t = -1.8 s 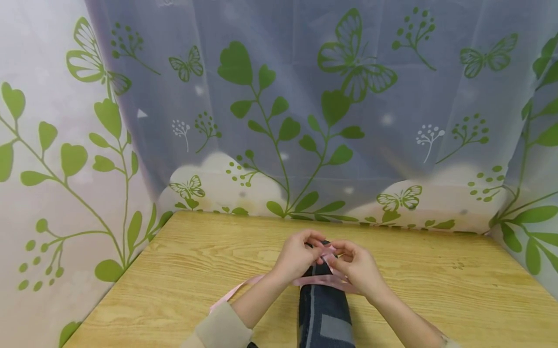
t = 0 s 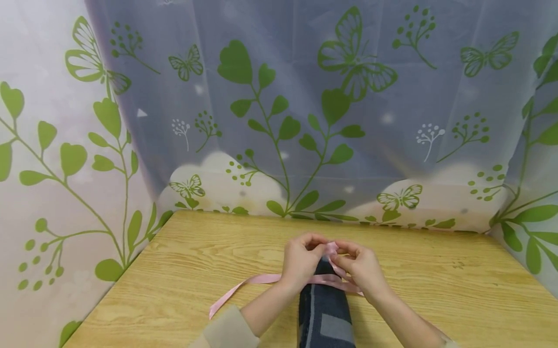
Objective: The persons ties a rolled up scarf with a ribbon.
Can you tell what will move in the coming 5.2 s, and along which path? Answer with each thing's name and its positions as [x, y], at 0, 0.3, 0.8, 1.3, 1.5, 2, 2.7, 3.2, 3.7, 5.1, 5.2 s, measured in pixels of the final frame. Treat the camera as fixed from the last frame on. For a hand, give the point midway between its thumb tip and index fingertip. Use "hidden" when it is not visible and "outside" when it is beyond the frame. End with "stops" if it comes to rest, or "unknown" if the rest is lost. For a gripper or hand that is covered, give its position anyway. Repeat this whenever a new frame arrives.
right hand: [330, 245] [330, 246] [329, 246] [323, 251] [324, 248] [323, 258] [327, 254] [328, 251] [327, 246] [318, 264] [320, 264]

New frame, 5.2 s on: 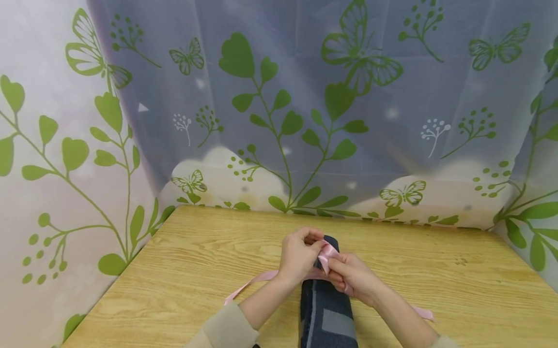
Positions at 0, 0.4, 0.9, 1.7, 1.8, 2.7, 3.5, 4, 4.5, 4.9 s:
pink satin ribbon: [321, 274] [324, 274] [326, 274] [326, 273] [326, 273] [326, 274] [328, 274] [327, 274] [326, 262] [324, 261]
left hand: [323, 236] [321, 238] [323, 241] [324, 244] [324, 244] [316, 244] [316, 247] [310, 244] [305, 243] [295, 240]
right hand: [322, 261] [327, 258] [327, 238] [330, 242] [331, 242] [340, 233] [345, 228] [353, 228] [370, 227] [377, 229]

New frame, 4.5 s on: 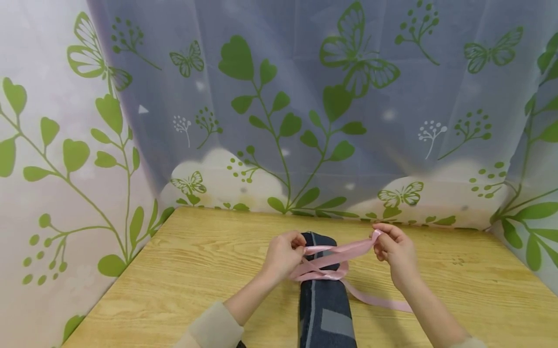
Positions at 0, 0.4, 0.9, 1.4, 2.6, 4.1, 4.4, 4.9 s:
left hand: [303, 243] [294, 240] [282, 244] [275, 246] [247, 242] [223, 235] [218, 233] [209, 234]
right hand: [369, 227] [375, 229] [381, 229] [391, 240] [428, 241] [430, 268] stops

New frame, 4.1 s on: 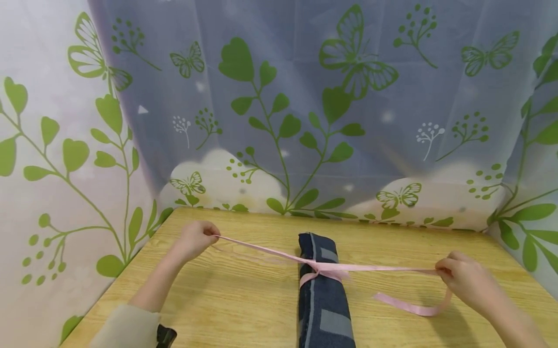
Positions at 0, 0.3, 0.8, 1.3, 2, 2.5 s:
left hand: [223, 235] [217, 234] [208, 234] [203, 243] [200, 242] [195, 249]
right hand: [428, 269] [428, 269] [431, 270] [436, 274] [445, 275] [452, 285]

